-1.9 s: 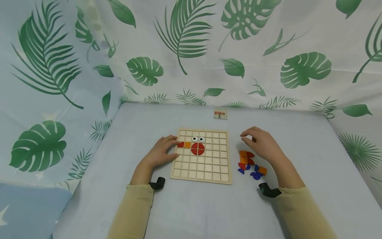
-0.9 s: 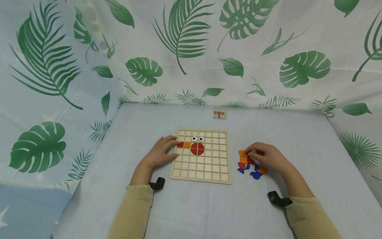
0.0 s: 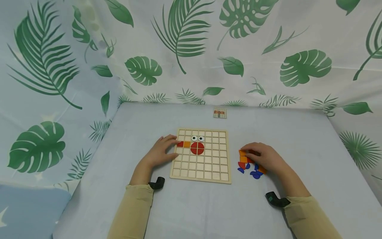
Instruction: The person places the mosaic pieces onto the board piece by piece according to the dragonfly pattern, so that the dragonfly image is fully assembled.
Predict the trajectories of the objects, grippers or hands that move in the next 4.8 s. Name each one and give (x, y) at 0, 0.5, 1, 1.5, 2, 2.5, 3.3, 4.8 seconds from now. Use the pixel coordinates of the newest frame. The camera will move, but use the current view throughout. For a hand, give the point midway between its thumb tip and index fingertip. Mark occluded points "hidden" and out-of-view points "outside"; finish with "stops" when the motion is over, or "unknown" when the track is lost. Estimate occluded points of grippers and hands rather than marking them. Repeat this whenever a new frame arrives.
orange square tile: (242, 153) (244, 151) (244, 151) (244, 149) (232, 144) (209, 141) (189, 150) (186, 151)
right hand: (249, 152) (250, 150) (250, 150) (249, 149) (238, 145) (216, 142) (195, 148) (205, 144)

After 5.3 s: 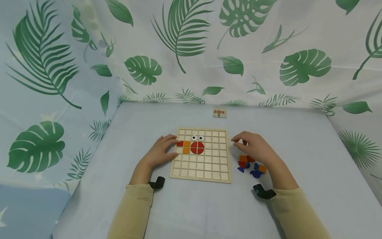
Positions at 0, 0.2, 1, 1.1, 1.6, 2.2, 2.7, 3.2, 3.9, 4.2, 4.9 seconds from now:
right hand: (239, 143) (252, 147) (254, 151) (255, 151) (255, 150) (257, 149) (258, 149) (257, 150) (257, 150) (257, 150) (255, 147)

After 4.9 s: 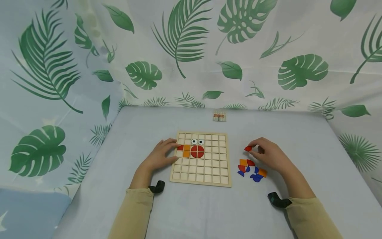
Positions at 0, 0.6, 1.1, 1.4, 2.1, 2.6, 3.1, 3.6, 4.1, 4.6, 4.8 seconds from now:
red quarter-circle tile: (248, 149) (222, 143) (200, 147) (188, 151) (179, 153) stops
right hand: (255, 150) (229, 144) (206, 147) (195, 151) (186, 153) (185, 154) (197, 147) (237, 144) (268, 158) (270, 169) (268, 171)

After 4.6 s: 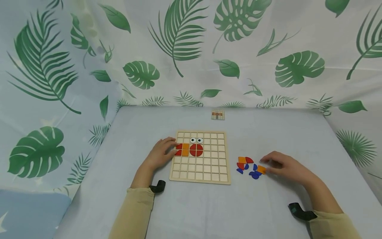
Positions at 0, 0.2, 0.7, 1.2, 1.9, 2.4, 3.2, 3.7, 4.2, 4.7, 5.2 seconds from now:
orange square tile: (261, 170) (261, 170) (261, 168) (261, 166) (252, 158) (231, 147) (211, 143) (207, 146) stops
right hand: (268, 166) (267, 168) (267, 168) (268, 167) (258, 159) (238, 148) (217, 144) (213, 146) (214, 147) (216, 144) (243, 138)

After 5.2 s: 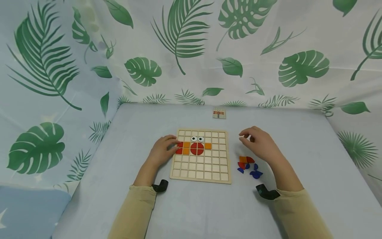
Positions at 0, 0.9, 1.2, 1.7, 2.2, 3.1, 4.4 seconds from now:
red quarter-circle tile: (250, 160) (250, 160) (250, 160) (250, 159) (251, 159) (251, 157) (228, 144)
right hand: (245, 138) (260, 154) (257, 158) (255, 160) (255, 160) (255, 158) (232, 146)

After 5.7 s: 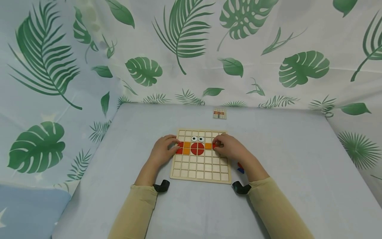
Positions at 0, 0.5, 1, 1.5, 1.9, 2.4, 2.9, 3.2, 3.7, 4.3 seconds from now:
right hand: (220, 146) (224, 144) (248, 144) (260, 153) (257, 158) (251, 159) stops

